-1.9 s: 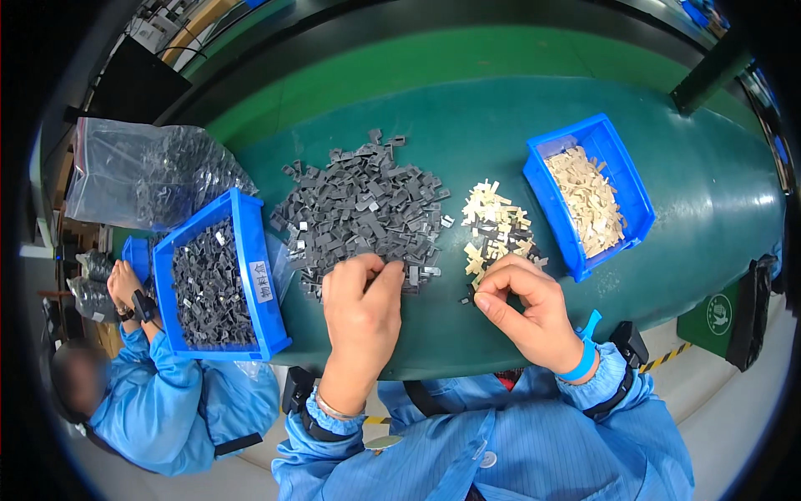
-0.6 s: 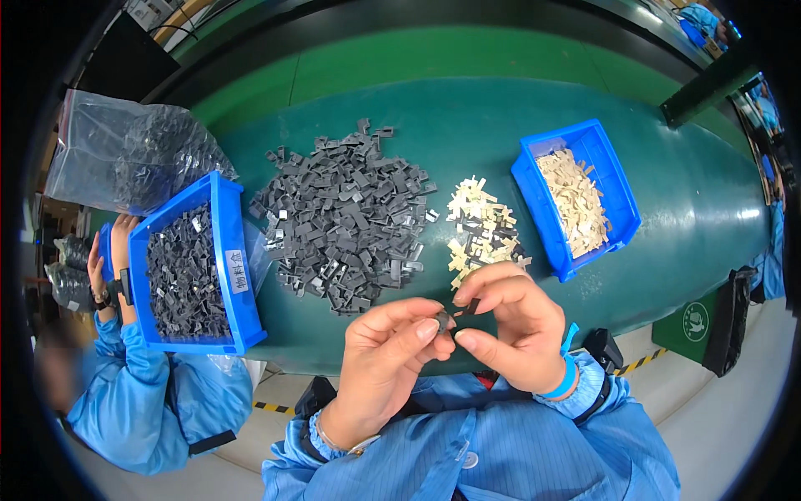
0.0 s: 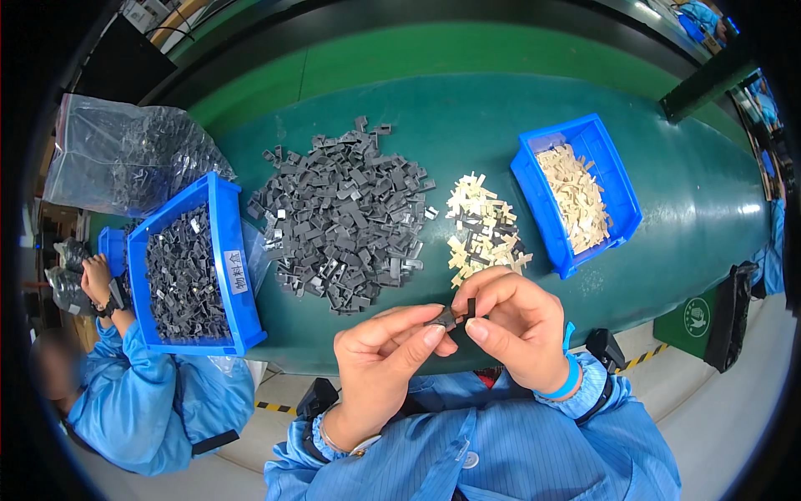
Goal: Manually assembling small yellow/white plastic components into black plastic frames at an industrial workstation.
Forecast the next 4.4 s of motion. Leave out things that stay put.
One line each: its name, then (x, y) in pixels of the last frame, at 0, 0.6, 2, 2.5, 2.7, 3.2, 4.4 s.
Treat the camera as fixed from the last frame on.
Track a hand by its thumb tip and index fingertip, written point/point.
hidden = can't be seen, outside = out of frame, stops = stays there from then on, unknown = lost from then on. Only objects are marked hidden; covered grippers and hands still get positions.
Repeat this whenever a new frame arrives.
small black adhesive tab: (468, 309) (459, 312) (460, 317) (458, 314) (451, 309) (461, 298) (457, 305)
left hand: (434, 336)/(436, 306) (439, 341)/(439, 314) (446, 346)/(449, 320) (439, 341)/(445, 317) (436, 333)/(439, 309) (430, 325)/(432, 300) (443, 335)/(445, 304)
right hand: (468, 329)/(474, 314) (462, 331)/(471, 322) (458, 337)/(475, 327) (460, 332)/(473, 325) (458, 324)/(466, 319) (468, 311)/(470, 307) (464, 318)/(472, 317)

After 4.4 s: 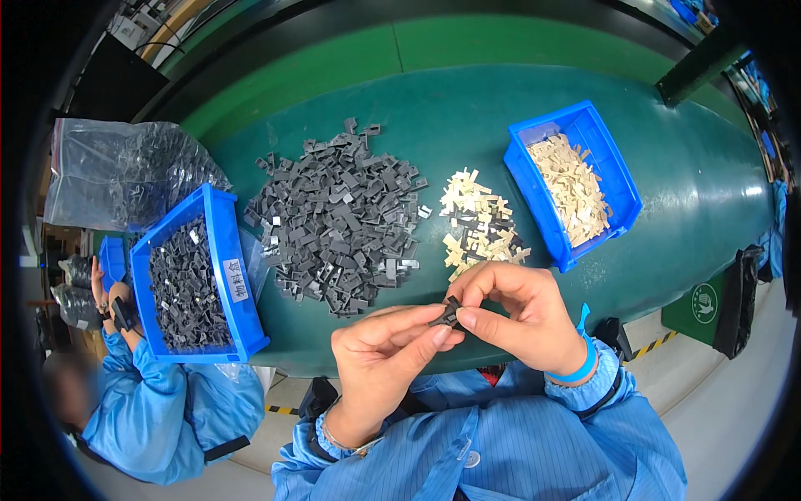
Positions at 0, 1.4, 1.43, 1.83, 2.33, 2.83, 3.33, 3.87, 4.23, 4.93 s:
dark gray plastic frame: (446, 317) (443, 335) (442, 337) (435, 334) (447, 352) hidden hidden hidden hidden hidden
cream-backed black adhesive tab: hidden hidden hidden hidden hidden hidden hidden (432, 287) (431, 308) (436, 328)
left hand: (441, 336)/(441, 304) (440, 349)/(445, 310) (441, 349)/(446, 308) (429, 347)/(431, 307) (418, 358)/(438, 343) (192, 312)/(169, 288) (361, 323)/(360, 302) (433, 315)/(434, 276) (425, 322)/(439, 309) (428, 340)/(437, 330)
right hand: (461, 318)/(469, 316) (465, 331)/(461, 332) (461, 334)/(459, 335) (447, 328)/(447, 335) (438, 367)/(458, 333) (466, 275)/(467, 257) (461, 265)/(460, 252) (437, 294)/(436, 279) (450, 314)/(448, 300) (447, 333)/(445, 321)

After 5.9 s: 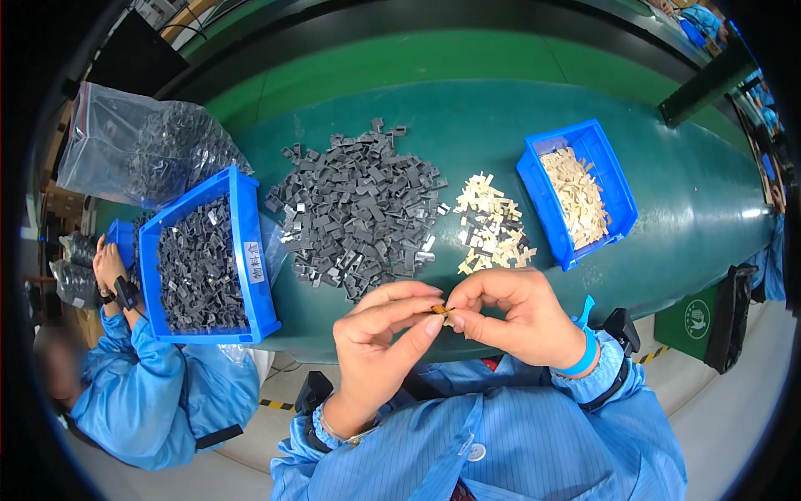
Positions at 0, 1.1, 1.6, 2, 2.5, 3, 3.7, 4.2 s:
cream-backed black adhesive tab: (439, 309) (385, 294) (449, 323) (452, 341) (462, 274) hidden hidden (482, 272)
left hand: (435, 321)/(437, 300) (383, 301)/(385, 291) (435, 342)/(450, 336) (439, 357)/(453, 356) (394, 289)/(381, 268) (369, 266)/(370, 256) (378, 263)/(383, 244) (388, 261)/(388, 240)
right hand: (455, 316)/(451, 308) (593, 213)/(592, 210) (568, 248)/(569, 241) (475, 341)/(476, 335) (472, 287)/(477, 281) (451, 280)/(460, 273) (461, 281)/(470, 276) (488, 272)/(492, 265)

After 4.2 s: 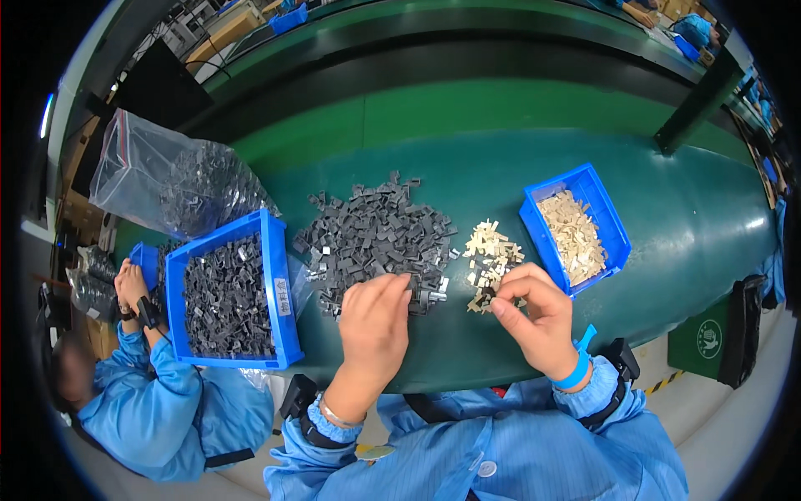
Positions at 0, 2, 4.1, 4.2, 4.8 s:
cream-backed black adhesive tab: (488, 307) (461, 324) (456, 316) stops
right hand: (493, 307)/(497, 301) (461, 344)/(469, 339) (461, 331)/(465, 325) stops

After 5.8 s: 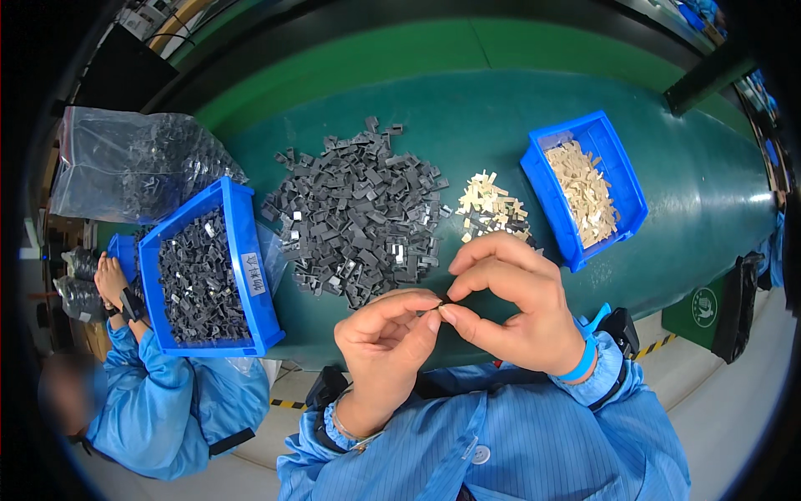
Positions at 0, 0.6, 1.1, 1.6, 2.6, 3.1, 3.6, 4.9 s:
dark gray plastic frame: (442, 303) (447, 325) (452, 314) (397, 344) hidden hidden hidden hidden
cream-backed black adhesive tab: hidden hidden hidden hidden hidden hidden (454, 283) (455, 315)
left hand: (435, 319)/(429, 296) (450, 336)/(446, 282) (436, 325)/(447, 294) (369, 354)/(380, 329) (387, 322)/(388, 297) (416, 315)/(420, 292) (453, 301)/(438, 263) (450, 324)/(455, 310)
right hand: (453, 308)/(465, 291) (459, 329)/(466, 325) (464, 314)/(462, 317) (475, 328)/(487, 314) (482, 273)/(482, 263) (481, 268)/(479, 263) (466, 278)/(468, 264) (469, 317)/(472, 308)

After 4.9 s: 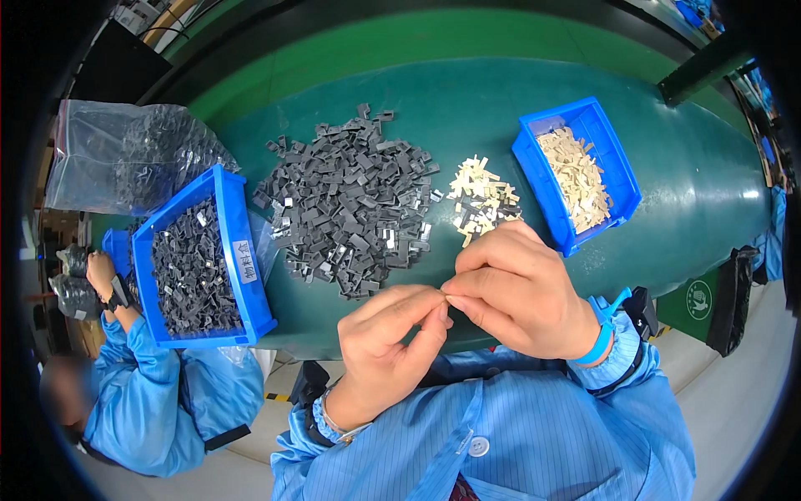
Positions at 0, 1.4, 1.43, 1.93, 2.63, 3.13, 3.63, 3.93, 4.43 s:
cream-backed black adhesive tab: (446, 298) (447, 314) (446, 313) (450, 293) (443, 299) (439, 288) (434, 290) (424, 294) (447, 320)
left hand: (441, 308)/(446, 293) (439, 323)/(449, 319) (437, 322)/(449, 317) (437, 304)/(452, 296) (441, 311)/(440, 291) (430, 304)/(427, 283) (426, 306)/(427, 289) (417, 306)/(413, 292) (432, 347)/(445, 344)
right hand: (461, 300)/(463, 290) (505, 267)/(505, 258) (522, 244)/(524, 234) (491, 289)/(489, 263) (463, 307)/(465, 296) (455, 298)/(452, 289) (467, 288)/(462, 279) (619, 166)/(620, 172) (465, 322)/(469, 317)

